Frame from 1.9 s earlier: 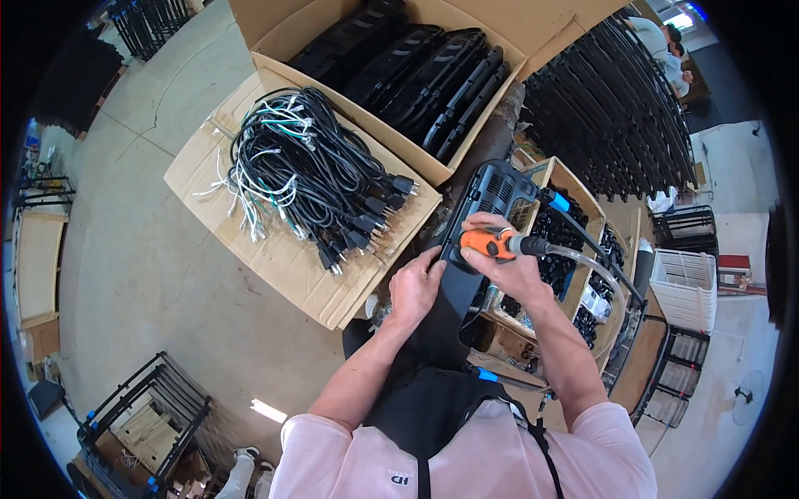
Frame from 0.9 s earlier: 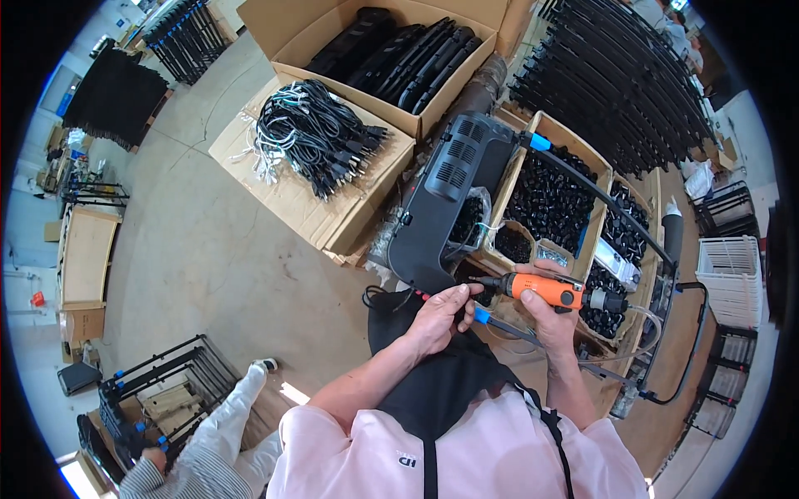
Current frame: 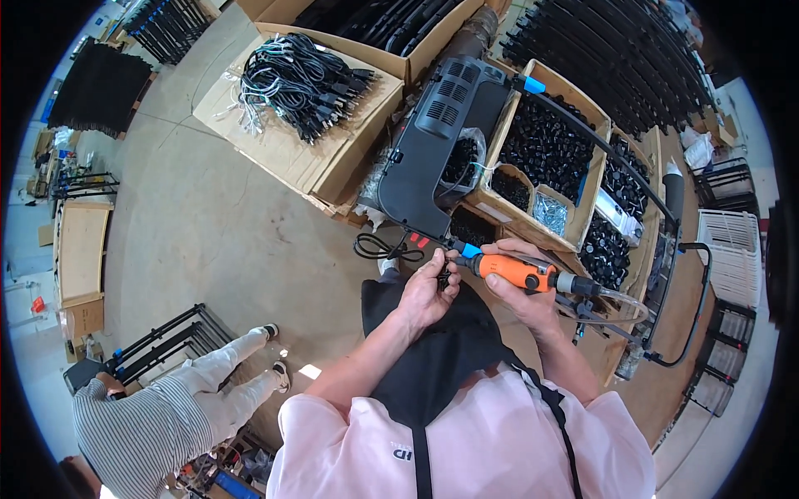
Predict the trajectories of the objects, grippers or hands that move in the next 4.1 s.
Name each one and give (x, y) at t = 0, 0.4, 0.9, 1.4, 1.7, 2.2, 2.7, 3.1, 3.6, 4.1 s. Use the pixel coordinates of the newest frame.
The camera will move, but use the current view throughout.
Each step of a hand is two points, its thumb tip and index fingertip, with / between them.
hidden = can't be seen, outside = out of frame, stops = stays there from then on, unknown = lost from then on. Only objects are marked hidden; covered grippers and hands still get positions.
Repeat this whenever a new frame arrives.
orange pneumatic screwdriver: (522, 273) (507, 270) (481, 246) (474, 246) (474, 241) (483, 244) (473, 239) (445, 220) (433, 217) (440, 208)
handful of small black screws: (443, 276) (445, 278) (432, 277) (428, 272) (432, 269) (429, 256) (423, 254) (425, 259) (416, 266) (402, 250)
left hand: (434, 249)/(452, 255) (442, 252)/(459, 254) (432, 254)/(442, 255) (426, 246)/(436, 253) (428, 243)/(442, 248) (418, 227)/(433, 232) (411, 228)/(425, 228) (414, 237)/(431, 238) (413, 240)/(420, 246) (393, 221)/(406, 231)
right hand: (492, 281)/(502, 245) (479, 275)/(489, 241) (456, 251)/(460, 221) (452, 254)/(450, 231) (452, 253)/(448, 227) (455, 256)/(454, 221) (445, 254)/(443, 218) (420, 234)/(418, 199) (412, 234)/(404, 210) (417, 228)/(410, 190)

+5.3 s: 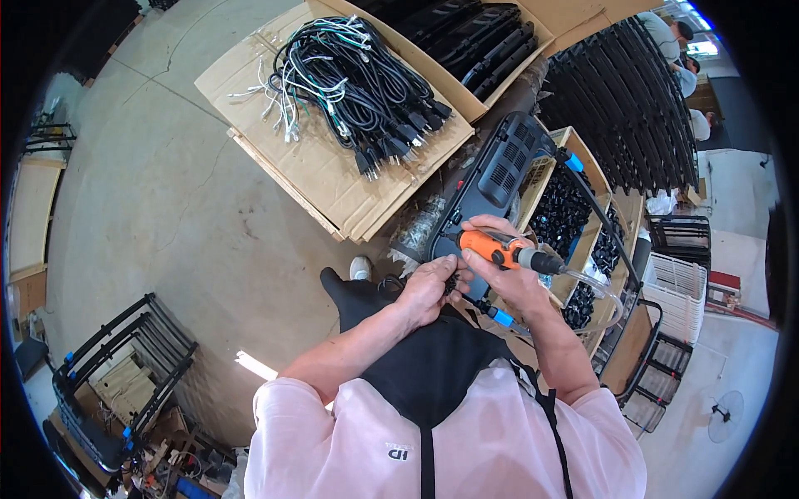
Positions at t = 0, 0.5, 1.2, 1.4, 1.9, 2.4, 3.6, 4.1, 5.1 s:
orange pneumatic screwdriver: (497, 251) (488, 249) (590, 259) (603, 252) (612, 219) (608, 205) (619, 189) (603, 156) (595, 146)
handful of small black screws: (451, 283) (441, 285) (482, 254) (501, 239) (527, 212) (525, 202) (542, 221) (536, 226) (543, 181)
left hand: (450, 256)/(466, 265) (448, 259)/(461, 265) (493, 229)/(503, 236) (507, 213)/(516, 218) (532, 189)/(537, 197) (525, 174)/(530, 190) (541, 196)/(549, 207) (540, 207)/(545, 214) (543, 157)/(550, 166)
right hand: (470, 253)/(474, 223) (460, 258)/(461, 230) (567, 258)/(584, 227) (583, 250)/(597, 223) (600, 217)/(605, 196) (597, 203)/(598, 183) (604, 181)/(611, 166) (587, 152)/(591, 139) (581, 146)/(583, 131)

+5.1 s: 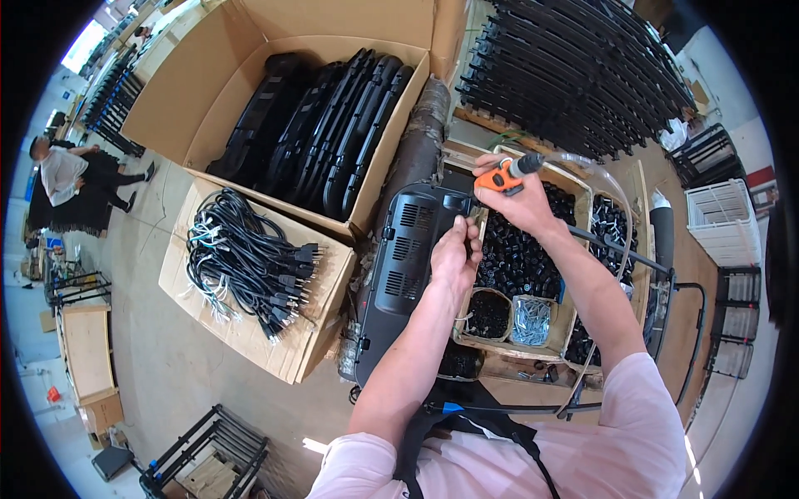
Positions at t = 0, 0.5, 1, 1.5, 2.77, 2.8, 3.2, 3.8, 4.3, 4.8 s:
orange pneumatic screwdriver: (504, 176) (520, 176) (513, 176) (474, 152) (473, 179) (473, 179) (435, 172) (411, 178) (494, 193) (605, 477)
handful of small black screws: (469, 246) (460, 216) (458, 215) (472, 238) (428, 228) (428, 228) (430, 233) (456, 290) (440, 343) hidden
left hand: (460, 217)/(473, 222) (439, 191)/(453, 193) (437, 193)/(450, 189) (465, 215)/(479, 211) (406, 209)/(419, 204) (406, 209)/(419, 205) (408, 217)/(425, 210) (440, 270)/(457, 266) (433, 322)/(448, 324) (469, 346)/(474, 343)
right hand: (483, 191)/(482, 166) (494, 188)/(495, 156) (485, 187)/(487, 155) (449, 171)/(449, 145) (447, 200)/(442, 163) (446, 200)/(442, 163) (412, 196)/(407, 162) (391, 205)/(389, 187) (455, 222)/(458, 177) (600, 475)/(619, 450)

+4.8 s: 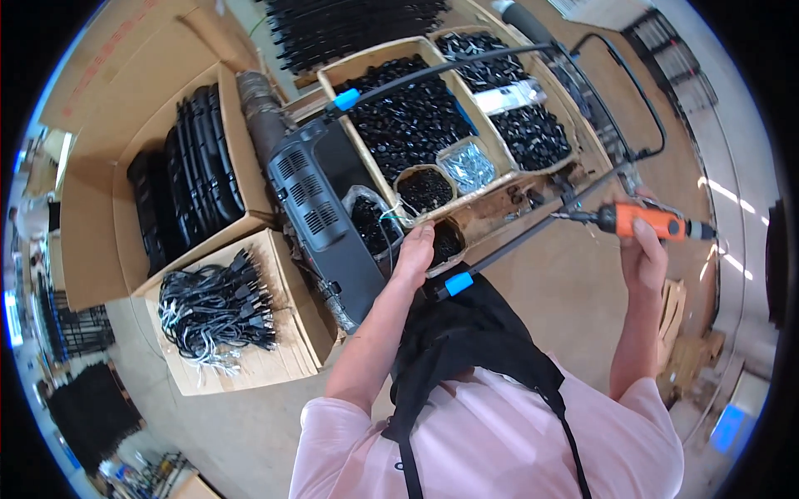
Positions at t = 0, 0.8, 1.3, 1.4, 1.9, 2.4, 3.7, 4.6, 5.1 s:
orange pneumatic screwdriver: (643, 222) (489, 218) (482, 220) stops
black metal frame with vented housing: (443, 175) (449, 168) (443, 168) (437, 172) (424, 145) (402, 173) (303, 398) (272, 384) (272, 384)
left hand: (430, 225)/(435, 222) (481, 255)/(462, 277) (475, 255)/(457, 272) (473, 254)/(456, 271) (489, 272)/(480, 278) (426, 307)/(441, 294) (234, 408)/(228, 407) (258, 375)/(264, 360) (382, 382)/(388, 386)
right hand: (636, 224)/(632, 191) (481, 213)/(475, 215) (536, 257)/(530, 261) (522, 202)/(513, 201) (396, 69)/(412, 70) (401, 13)/(412, 14) (379, 366)/(369, 363) (414, 337)/(414, 326) (447, 313)/(448, 309)

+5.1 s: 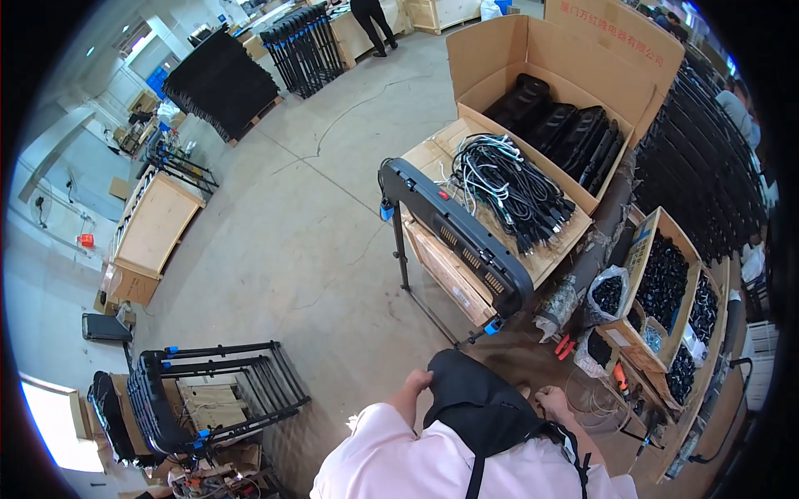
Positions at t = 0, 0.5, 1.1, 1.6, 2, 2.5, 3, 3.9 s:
left hand: (435, 372)/(429, 380) (459, 355)/(455, 356) (472, 385)/(465, 385) (511, 357)/(502, 356) (495, 361)/(489, 360) (498, 365)/(493, 371) (532, 371)/(525, 370) unknown
right hand: (539, 396)/(539, 396) (555, 394)/(553, 396) (580, 427)/(580, 429) (584, 409)/(582, 411) (588, 413)/(585, 413) (603, 450)/(598, 454) (707, 462)/(708, 468) outside

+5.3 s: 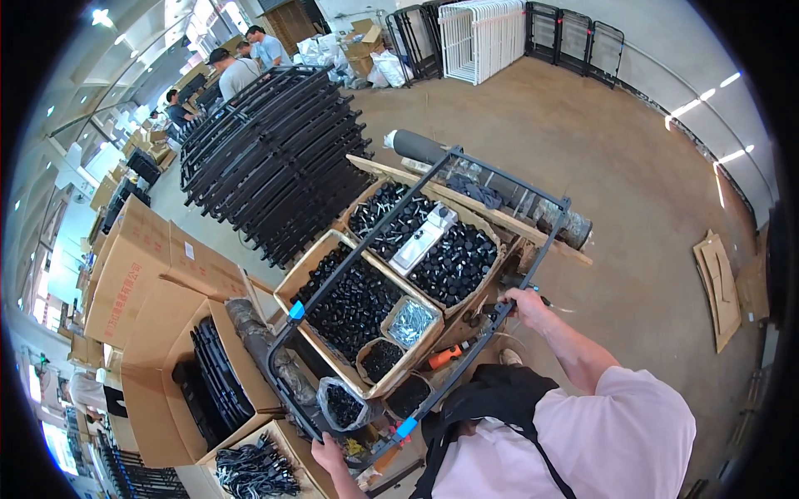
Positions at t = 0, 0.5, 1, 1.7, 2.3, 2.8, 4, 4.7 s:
black metal frame with blue clips: (412, 299) (417, 313) (408, 308) (430, 285) stops
black pneumatic driver: (527, 292) (527, 292) (508, 286) (597, 215) (590, 201) (590, 204) (589, 205) (454, 128)
left hand: (324, 434)/(328, 438) (320, 438)/(310, 441) (314, 445)/(303, 449) (538, 193)/(537, 190) (582, 175)/(583, 182) (584, 184)/(583, 188) (593, 178)/(593, 183) (438, 108)/(442, 112)
right hand: (508, 293)/(504, 297) (522, 305)/(525, 304) (513, 285)/(516, 280) (596, 221)/(599, 226) (586, 206)/(591, 212) (586, 212)/(590, 216) (587, 213)/(587, 214) (446, 131)/(454, 135)

